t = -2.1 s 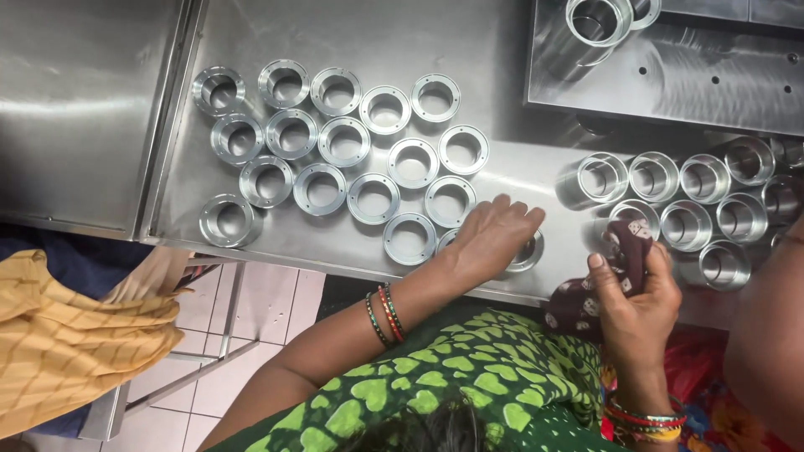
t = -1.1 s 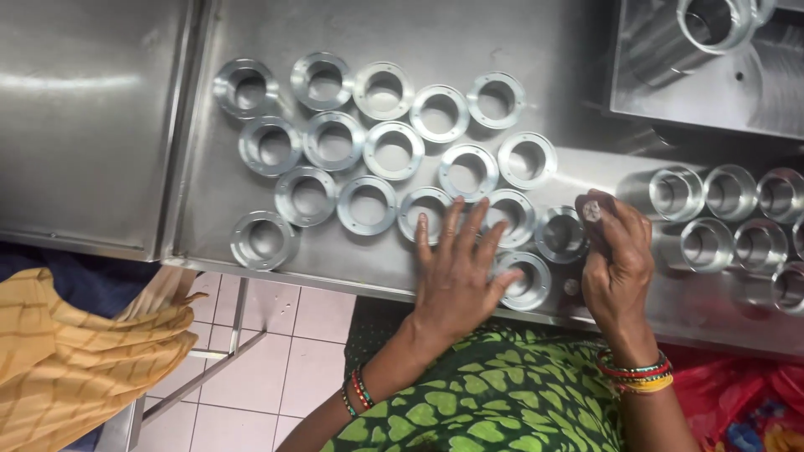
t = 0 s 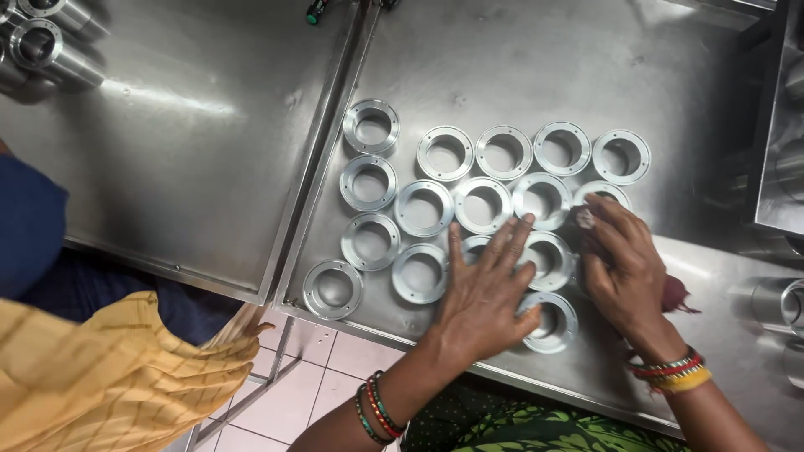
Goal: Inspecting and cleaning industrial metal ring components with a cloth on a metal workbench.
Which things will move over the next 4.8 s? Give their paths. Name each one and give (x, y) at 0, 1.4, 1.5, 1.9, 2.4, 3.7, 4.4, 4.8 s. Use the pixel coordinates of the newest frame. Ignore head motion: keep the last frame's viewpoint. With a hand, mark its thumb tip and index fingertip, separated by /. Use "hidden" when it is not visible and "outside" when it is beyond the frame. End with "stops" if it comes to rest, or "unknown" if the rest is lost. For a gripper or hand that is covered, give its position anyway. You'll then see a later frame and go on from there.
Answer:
maroon patterned cloth: (628, 257) (573, 348) (561, 366) (602, 391) (640, 409) (648, 449) outside outside
steel ring: outside outside outside outside outside outside outside (762, 404)
steel ring: hidden (578, 288) (551, 309) (515, 329) (532, 304) stops
steel ring: (548, 323) (534, 255) stops
steel ring: (545, 261) (562, 211) stops
steel ring: (482, 205) (502, 195) stops
steel ring: (423, 208) (428, 208) (430, 213) (460, 197) stops
steel ring: (601, 205) (568, 156) stops
steel ring: (540, 201) (513, 141) stops
steel ring: (371, 241) (371, 236) (368, 242) (393, 208) stops
left hand: (535, 310)/(521, 277) (420, 233)/(416, 210) (422, 235)/(420, 213) (416, 235)/(418, 212) (642, 390)/(647, 367) (718, 436)/(680, 408) (779, 401)/outside (716, 430)/(715, 401)
right hand: (598, 252)/(584, 217) (589, 331)/(567, 297) (558, 353)/(535, 330) (527, 372)/(504, 351) (664, 396)/(653, 399) outside/(745, 382) outside outside

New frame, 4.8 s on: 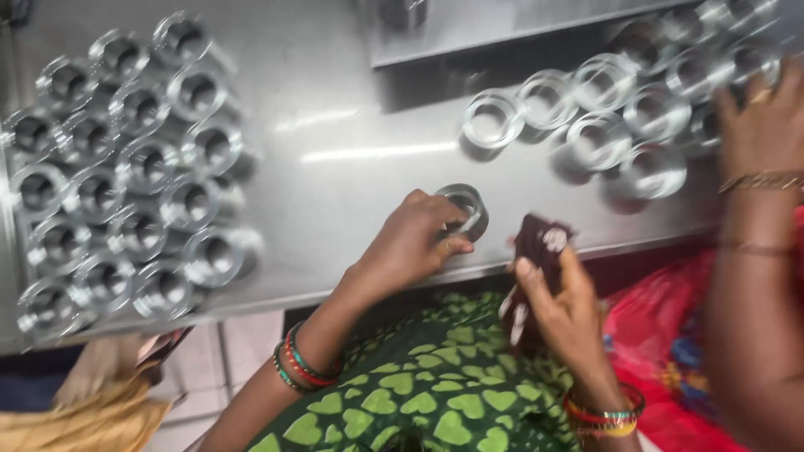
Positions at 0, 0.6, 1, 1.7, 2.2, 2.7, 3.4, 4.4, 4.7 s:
maroon patterned cloth: (533, 270) (442, 244) (441, 246) (499, 249) (486, 245) (486, 283) (442, 268) (453, 234) (471, 236)
steel ring: (460, 212) (425, 262) (435, 266) (444, 234) (432, 221) (449, 212) (385, 232) (299, 234) (299, 234)
steel ring: (491, 121) (491, 121) (491, 121) (491, 121) (491, 121) (491, 121) (491, 121) (401, 209) (459, 248)
left hand: (464, 250)/(460, 226) (441, 294)/(443, 275) (454, 297)/(448, 279) (411, 262)/(417, 219) (429, 241)/(417, 179) (419, 233)/(426, 206) (323, 202)/(398, 183) (401, 236)/(398, 220) (437, 292)/(443, 265)
right hand: (519, 263)/(521, 240) (447, 256)/(428, 226) (451, 260)/(436, 224) (467, 269)/(478, 217) (450, 261)/(467, 215) (481, 221)/(470, 228) (453, 288)/(441, 263) (453, 261)/(454, 236) (453, 247)/(447, 222)

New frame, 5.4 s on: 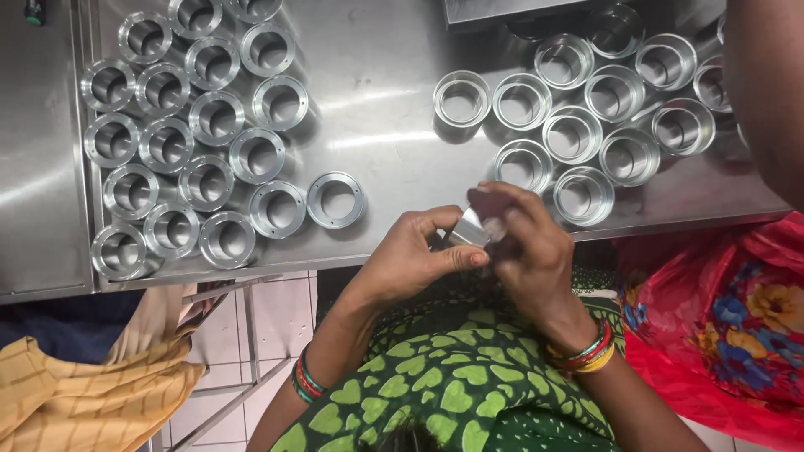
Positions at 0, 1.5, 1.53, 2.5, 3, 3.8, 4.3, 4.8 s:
maroon patterned cloth: (490, 211) (518, 209) (521, 208) (463, 224) (531, 218) (488, 200) (503, 183) (529, 154)
steel ring: (469, 231) (455, 182) (459, 179) (431, 185) (370, 155) (317, 132) stops
steel ring: (461, 99) (461, 99) (461, 99) (461, 99) (461, 99) (426, 141) (425, 146) (451, 168)
left hand: (483, 264)/(485, 244) (452, 197)/(448, 140) (448, 198)/(446, 139) (394, 167)/(425, 131) (403, 163)/(386, 114) (408, 182)/(423, 148) (431, 152)/(426, 140) (454, 190)/(450, 176)
right hand: (486, 229)/(482, 197) (480, 221)/(501, 174) (484, 217)/(504, 172) (442, 237)/(459, 207) (503, 221)/(514, 197) outside outside (503, 174)/(509, 145)

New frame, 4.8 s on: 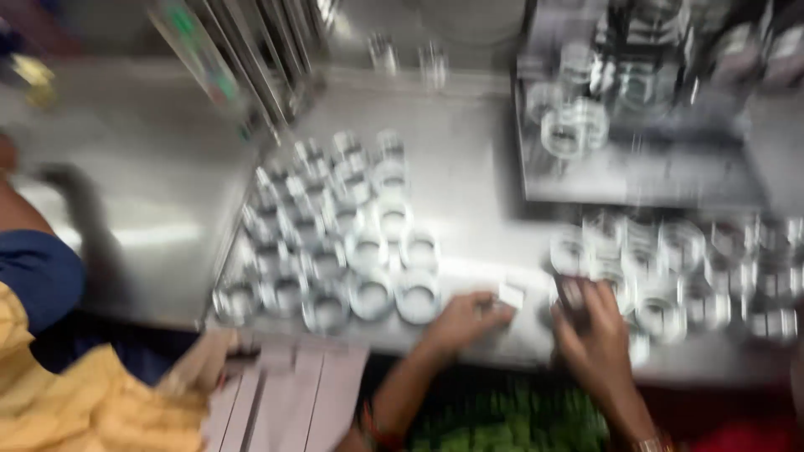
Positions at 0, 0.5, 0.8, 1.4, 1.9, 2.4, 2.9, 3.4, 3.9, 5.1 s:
maroon patterned cloth: (573, 299) (554, 311) (556, 317) (548, 364) (572, 331) (576, 333) (592, 322) (627, 341) (627, 341) (574, 331)
steel ring: (507, 299) (540, 325) (541, 323) (536, 324) (520, 308) (535, 302) (483, 295) (463, 270) (453, 267) (453, 267)
steel ring: (560, 285) (560, 285) (560, 285) (560, 285) (560, 285) (560, 285) (560, 285) (560, 285) (536, 307) (553, 303)
left hand: (509, 314)/(506, 305) (531, 356)/(542, 336) (535, 355)/(538, 347) (534, 362)/(532, 343) (509, 322)/(522, 277) (524, 319)/(525, 270) (450, 267)/(497, 274) (486, 297)/(491, 264) (534, 347)/(543, 328) (529, 355)/(533, 334)
right hand: (551, 310)/(557, 289) (536, 330)/(530, 303) (543, 340)/(530, 308) (537, 339)/(527, 321) (537, 343)/(554, 308) (541, 331)/(562, 316) (562, 326)/(576, 308) (600, 333)/(613, 326) (600, 334)/(619, 317) (554, 339)/(562, 311)

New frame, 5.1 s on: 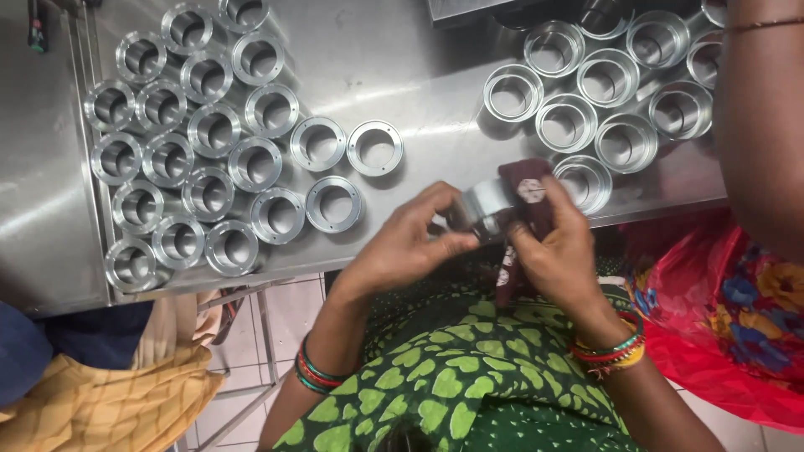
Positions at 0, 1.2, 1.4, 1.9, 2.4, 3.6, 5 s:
maroon patterned cloth: (525, 201) (580, 193) (576, 200) (568, 202) (550, 207) (524, 209) (440, 259)
steel ring: (484, 208) (413, 206) (399, 220) (371, 157) (382, 159) stops
steel ring: (513, 93) (513, 93) (513, 93) (513, 93) (447, 185) (473, 215) (430, 210)
left hand: (476, 247)/(477, 218) (386, 172)/(435, 146) (442, 220)/(425, 167) (420, 185)/(439, 136) (460, 219)/(455, 195) (467, 254)/(465, 214) (432, 220)/(430, 132)
right hand: (504, 217)/(508, 179) (547, 189)/(561, 169) (547, 195)/(561, 173) (538, 203)/(550, 178) (525, 213)/(537, 187) (496, 231)/(504, 186) (450, 285)/(432, 260)

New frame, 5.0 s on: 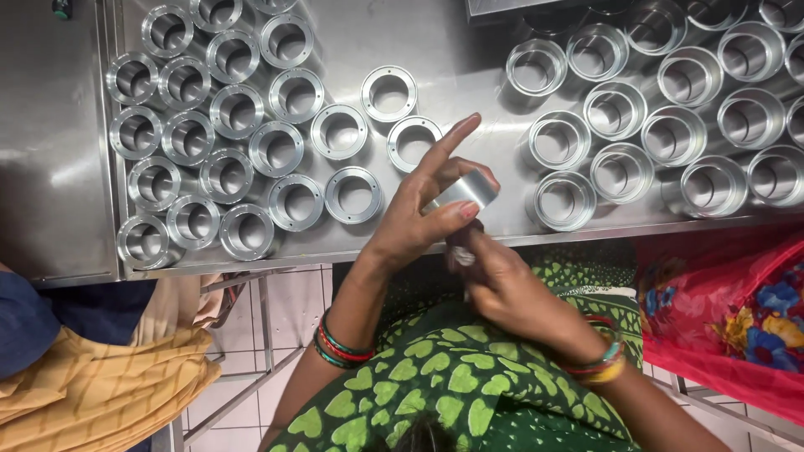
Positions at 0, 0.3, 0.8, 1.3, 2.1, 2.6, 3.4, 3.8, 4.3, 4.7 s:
maroon patterned cloth: (465, 249) (527, 250) (540, 238) (577, 227) (535, 195) (533, 220) (561, 206) (505, 209) (535, 239) (561, 227)
steel ring: (462, 197) (451, 201) (439, 206) (398, 160) stops
steel ring: (564, 201) (564, 201) (564, 201) (564, 201) (528, 225) (525, 219) (486, 196) (453, 213) (416, 226) (446, 181)
left hand: (466, 206)/(468, 117) (441, 215)/(475, 104) (462, 231)/(449, 184) (500, 201)/(502, 172) (500, 248)/(506, 229) (512, 261)/(514, 241) (487, 218)/(482, 136) (469, 176)/(474, 132) (436, 215)/(467, 102) (492, 199)/(483, 122)
right hand: (474, 277)/(457, 250) (516, 275)/(507, 239) (524, 257)/(517, 226) (554, 243)/(556, 205) (514, 228)/(508, 192) (518, 229)/(506, 197) (515, 223)/(532, 196) (509, 243)/(496, 216) (526, 268)/(513, 248) (551, 247)/(545, 227)

